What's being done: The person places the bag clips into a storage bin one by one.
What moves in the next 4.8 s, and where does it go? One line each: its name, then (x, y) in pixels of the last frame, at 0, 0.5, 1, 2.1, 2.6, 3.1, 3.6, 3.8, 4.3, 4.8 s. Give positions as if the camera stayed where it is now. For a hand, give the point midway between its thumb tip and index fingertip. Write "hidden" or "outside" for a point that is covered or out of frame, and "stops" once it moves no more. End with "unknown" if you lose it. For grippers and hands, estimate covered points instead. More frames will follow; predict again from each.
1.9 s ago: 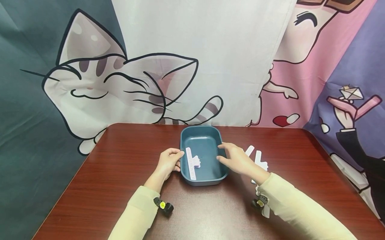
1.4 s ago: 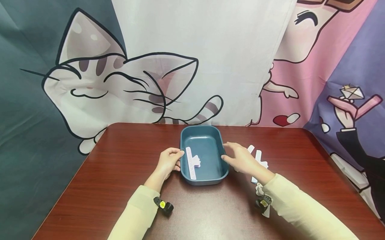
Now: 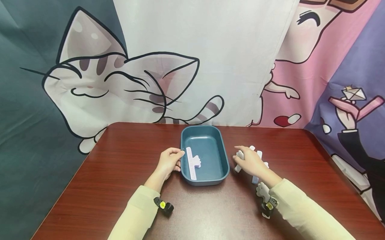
light blue bag clip: (257, 167) (257, 167) (257, 167) (257, 167) (257, 167) (257, 167) (268, 175) (268, 175) (266, 174) (265, 172)
right hand: (235, 152) (241, 153) (248, 154) (261, 164) (263, 167) (262, 173) (265, 169) stops

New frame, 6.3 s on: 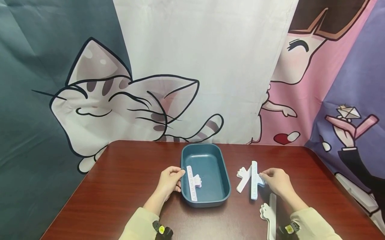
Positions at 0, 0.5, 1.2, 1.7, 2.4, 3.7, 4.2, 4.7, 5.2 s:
light blue bag clip: (255, 180) (252, 178) (248, 176) (245, 176) (240, 175) (231, 174) (229, 175) (225, 176) (222, 176)
right hand: (263, 177) (259, 175) (255, 173) (251, 172) (246, 170) (237, 169) (234, 169) (230, 169) (227, 169)

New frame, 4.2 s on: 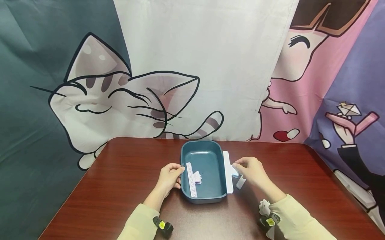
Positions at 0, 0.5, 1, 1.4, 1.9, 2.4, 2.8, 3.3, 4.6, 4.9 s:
light blue bag clip: (229, 172) (224, 173) (222, 173) (221, 173) (220, 173) (217, 174) (215, 174) (212, 174) (207, 174) (206, 175)
right hand: (234, 166) (230, 166) (227, 167) (226, 167) (225, 167) (222, 166) (219, 167) (217, 167) (211, 168) (210, 169)

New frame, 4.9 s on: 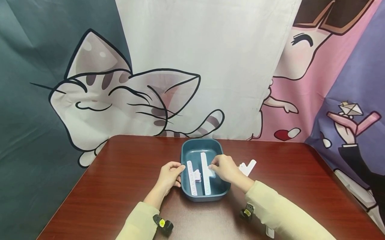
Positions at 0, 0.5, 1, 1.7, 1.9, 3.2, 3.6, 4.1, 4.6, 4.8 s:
light blue bag clip: (206, 173) (205, 174) (205, 175) (203, 177) stops
right hand: (210, 168) (209, 169) (208, 169) (206, 172) (205, 173) (204, 174) (202, 173) (202, 171) stops

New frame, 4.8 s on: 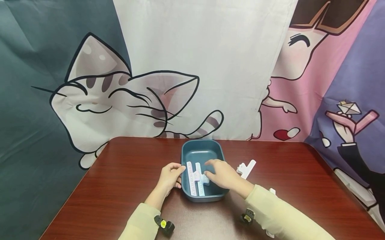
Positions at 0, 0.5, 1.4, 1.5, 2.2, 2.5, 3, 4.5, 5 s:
right hand: (204, 169) (207, 167) (213, 165) (213, 165) (219, 159) (221, 157) (229, 155) (240, 168) (241, 167)

